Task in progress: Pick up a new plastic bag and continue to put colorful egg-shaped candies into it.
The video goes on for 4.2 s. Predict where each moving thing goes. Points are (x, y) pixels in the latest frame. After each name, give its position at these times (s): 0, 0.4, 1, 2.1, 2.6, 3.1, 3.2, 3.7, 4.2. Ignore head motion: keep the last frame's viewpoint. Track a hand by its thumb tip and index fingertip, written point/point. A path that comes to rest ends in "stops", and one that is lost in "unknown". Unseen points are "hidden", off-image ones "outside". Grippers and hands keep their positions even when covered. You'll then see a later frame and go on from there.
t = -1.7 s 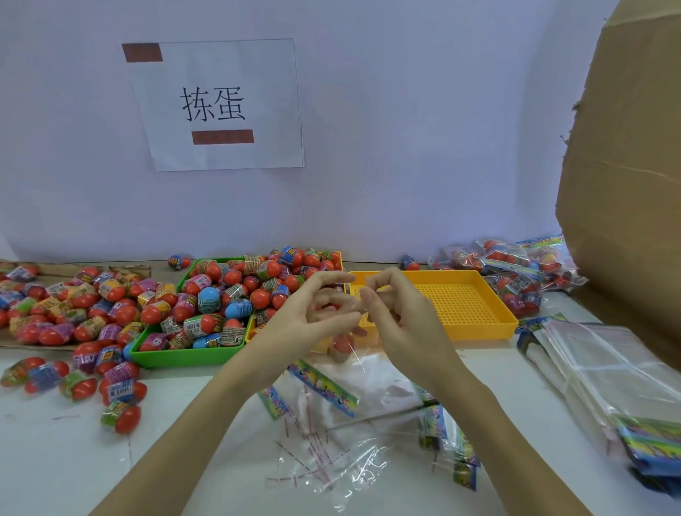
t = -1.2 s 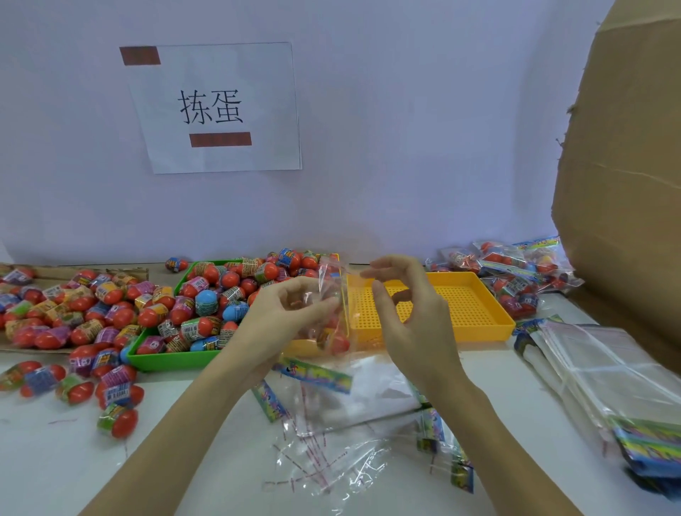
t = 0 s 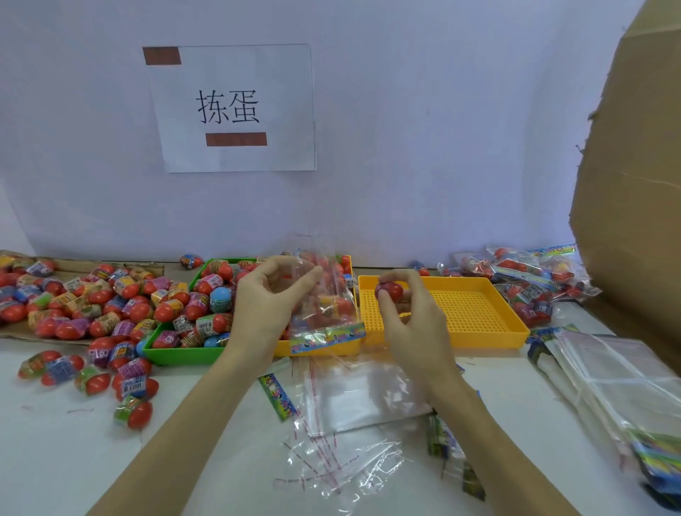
clear plastic bag with colorful header: (321, 300) (348, 354) (344, 361) (335, 351) (340, 349) (342, 353) (343, 356) (355, 363) (350, 364)
red egg candy with orange wrapper: (337, 306) (361, 372) (352, 373) (343, 367) (347, 361) (350, 369) (349, 372) (367, 374) (364, 378)
red egg candy with purple wrapper: (389, 291) (402, 261) (391, 270) (375, 287) (367, 296) (343, 323) (341, 327) (355, 351) (346, 356)
left hand: (318, 271)/(312, 268) (371, 332)/(358, 320) (363, 328)/(339, 323) (371, 324)/(349, 290) (375, 327)/(357, 279) (374, 328)/(362, 283) (370, 328)/(362, 285) (362, 326)/(368, 290) (368, 323)/(366, 297)
right hand: (382, 291)/(379, 282) (409, 265)/(402, 258) (391, 278)/(389, 265) (378, 290)/(374, 280) (372, 298)/(362, 281) (361, 308)/(356, 317) (354, 314)/(355, 324) (354, 313)/(355, 324) (360, 310)/(362, 317)

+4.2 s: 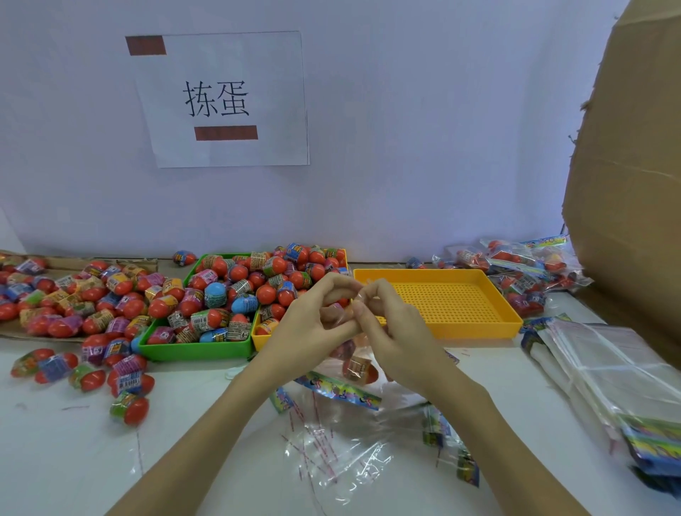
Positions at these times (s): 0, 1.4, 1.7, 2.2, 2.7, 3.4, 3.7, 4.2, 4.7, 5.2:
clear plastic bag with colorful header: (347, 356) (341, 288) (352, 277) (353, 301) (342, 294) (351, 291) (345, 300) (368, 297) (357, 308) (350, 318)
red egg candy with orange wrapper: (361, 370) (359, 300) (371, 291) (371, 310) (361, 303) (361, 301) (361, 300) (379, 307) (367, 310) (363, 325)
red egg candy with purple wrapper: (343, 349) (328, 305) (342, 294) (346, 317) (334, 297) (338, 298) (342, 307) (355, 307) (345, 315) (345, 332)
red egg candy with green wrapper: hidden hidden hidden hidden hidden hidden hidden hidden (305, 308) (296, 252)
left hand: (364, 316)/(362, 290) (335, 277)/(330, 268) (334, 287)/(339, 276) (359, 295)/(352, 290) (349, 293)/(340, 282) (347, 287)/(341, 278) (343, 292)/(347, 283) (321, 311)/(325, 289) (325, 302)/(331, 295) (273, 238)/(303, 251)
right hand: (356, 303)/(358, 310) (353, 299)/(349, 292) (387, 288)/(370, 273) (385, 289)/(378, 292) (373, 297)/(365, 290) (357, 304)/(369, 306) (364, 289)/(365, 281) (383, 285)/(382, 289) (373, 294)/(369, 292) (363, 302)/(361, 295)

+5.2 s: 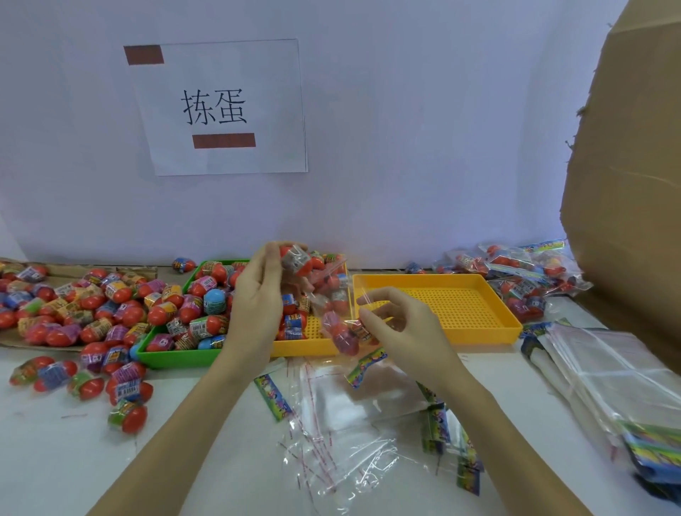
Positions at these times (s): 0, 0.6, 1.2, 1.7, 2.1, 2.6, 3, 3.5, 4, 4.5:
clear plastic bag with colorful header: (349, 325) (348, 325) (357, 323) (359, 324) (357, 325) (353, 340) (367, 313) (368, 319) (365, 328) (355, 342)
red egg candy with orange wrapper: (362, 331) (360, 327) (369, 319) (370, 318) (368, 321) (358, 349) (373, 325) (374, 334) (370, 342) (364, 355)
red egg candy with purple wrapper: (344, 338) (346, 338) (360, 336) (361, 333) (360, 338) (337, 348) (352, 323) (353, 328) (347, 339) (340, 356)
red egg candy with green wrapper: (295, 259) (319, 276) (326, 283) (327, 283) (346, 290) (360, 309) hidden hidden hidden hidden
red egg candy with pink wrapper: hidden hidden hidden hidden hidden hidden hidden hidden (317, 315) (326, 269)
left hand: (271, 245)/(301, 258) (303, 269)/(320, 264) (326, 281)/(326, 271) (336, 283)/(332, 268) (351, 296)/(341, 278) (347, 315)/(356, 298) (293, 281)/(302, 272) (311, 318)/(345, 309) (326, 317)/(329, 300) (332, 281)/(323, 270)
right hand: (361, 308)/(360, 301) (359, 310)/(356, 297) (373, 302)/(367, 288) (375, 299)/(370, 284) (372, 300)/(369, 290) (353, 310)/(353, 294) (383, 288)/(378, 288) (380, 289)/(377, 293) (374, 296)/(369, 301) (353, 313)/(351, 309)

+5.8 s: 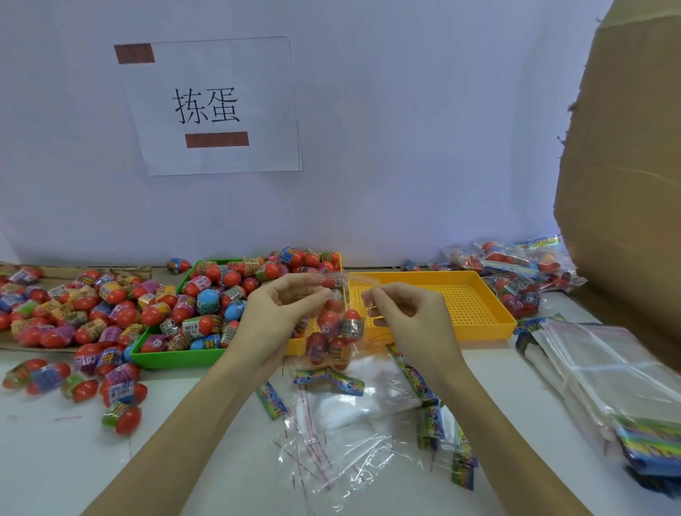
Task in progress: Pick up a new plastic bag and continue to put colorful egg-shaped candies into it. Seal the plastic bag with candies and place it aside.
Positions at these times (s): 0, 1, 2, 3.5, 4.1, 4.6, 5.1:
clear plastic bag with colorful header: (336, 335) (354, 360) (358, 361) (330, 329) (358, 338) (350, 342) (347, 345)
red egg candy with orange wrapper: (339, 353) (364, 372) (367, 376) (334, 346) (367, 356) (357, 354) (355, 357)
red egg candy with purple wrapper: (316, 348) (339, 370) (342, 374) (312, 342) (342, 356) (333, 352) (332, 354)
red egg candy with green wrapper: (352, 325) (369, 342) (372, 349) (349, 321) (368, 324) (365, 325) (362, 327)
red egg candy with pink wrapper: (330, 322) (351, 342) (355, 345) (328, 318) (345, 327) (341, 324) (339, 324)
left hand: (328, 294)/(326, 280) (356, 313)/(358, 297) (349, 308)/(359, 298) (314, 280)/(324, 271) (333, 307)/(335, 295) (324, 301)/(327, 292) (318, 304)/(324, 293)
right hand: (378, 292)/(366, 299) (359, 298)/(361, 277) (365, 298)/(364, 296) (365, 299)/(365, 303) (382, 294)/(379, 293) (382, 298)/(379, 297) (382, 307)/(375, 301)

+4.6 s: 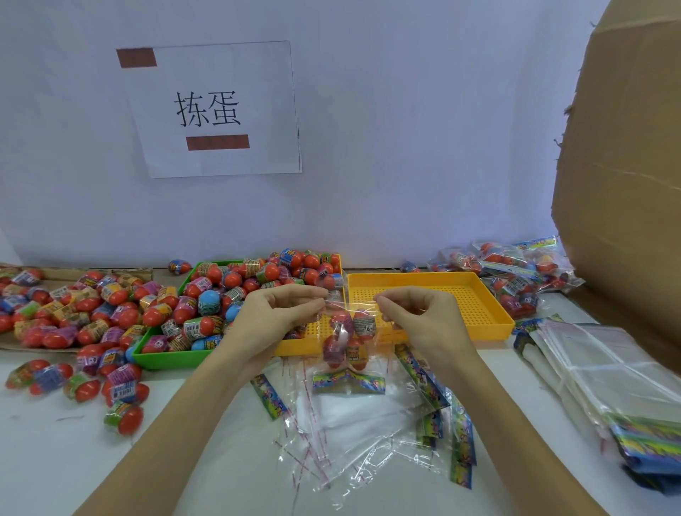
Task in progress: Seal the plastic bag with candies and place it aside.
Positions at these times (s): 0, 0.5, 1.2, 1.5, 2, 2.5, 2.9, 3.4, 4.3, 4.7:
clear plastic bag with colorful header: (349, 343) (346, 345) (346, 353) (346, 355) (352, 355) (353, 348) (345, 348) (355, 328) (335, 298) (331, 296)
red egg candy with orange wrapper: (356, 354) (355, 357) (352, 361) (353, 364) (360, 363) (363, 357) (349, 358) (361, 335) (338, 289) (335, 284)
red egg candy with purple wrapper: (333, 352) (331, 354) (329, 357) (330, 360) (336, 361) (339, 358) (327, 352) (338, 334) (318, 300) (316, 298)
red egg candy with green wrapper: (364, 326) (361, 327) (361, 332) (360, 334) (362, 335) (365, 327) (360, 331) (367, 310) (357, 313) (357, 304)
red egg candy with pink wrapper: (340, 325) (339, 325) (338, 332) (341, 335) (342, 332) (345, 329) (339, 327) (345, 310) (337, 321) (338, 316)
left hand: (323, 302)/(327, 293) (318, 305)/(323, 294) (310, 317)/(321, 310) (309, 317)/(326, 312) (326, 323)/(328, 309) (332, 323)/(332, 302) (328, 317)/(332, 294) (326, 303)/(330, 301) (311, 278)/(322, 284) (305, 278)/(311, 278)
right hand: (381, 299)/(378, 298) (381, 308)/(374, 301) (386, 316)/(373, 314) (403, 316)/(375, 317) (379, 315)/(375, 312) (382, 314)/(380, 306) (371, 325)/(368, 324) (384, 301)/(380, 299) (363, 314)/(345, 315) (372, 303)/(357, 315)

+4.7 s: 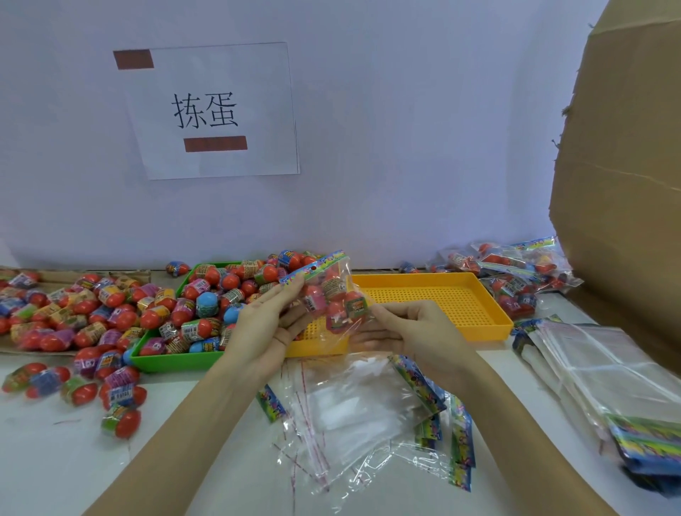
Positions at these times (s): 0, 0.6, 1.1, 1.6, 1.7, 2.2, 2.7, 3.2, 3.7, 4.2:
clear plastic bag with colorful header: (330, 298) (355, 287) (362, 300) (366, 331) (366, 327) (353, 294) (348, 274) (386, 269) (472, 249) (472, 249)
red egg candy with orange wrapper: (333, 285) (362, 279) (377, 294) (382, 337) (380, 333) (366, 297) hidden hidden hidden hidden
red egg candy with purple wrapper: (314, 299) (340, 279) (357, 281) (370, 311) (369, 308) (345, 281) (335, 269) hidden hidden hidden
red egg candy with green wrapper: (355, 305) (373, 305) (363, 324) (352, 352) (350, 348) (346, 318) hidden hidden hidden hidden
red egg candy with pink wrapper: (336, 317) (350, 305) (345, 308) (346, 328) (346, 325) (331, 303) hidden hidden hidden hidden
left hand: (303, 279)/(310, 279) (336, 315)/(334, 310) (326, 304)/(329, 299) (332, 309)/(337, 310) (330, 305)/(335, 305) (317, 288)/(323, 295) (341, 296)/(341, 294) (347, 303)/(348, 294) (385, 364)/(384, 363) (382, 371)/(387, 374)
right hand: (370, 304)/(355, 317) (401, 274)/(380, 290) (398, 280)/(389, 288) (391, 278)/(382, 302) (392, 276)/(385, 301) (386, 292)/(381, 299) (370, 295)/(366, 311) (401, 273)/(393, 287) (447, 274)/(490, 261) (410, 290)/(396, 287)

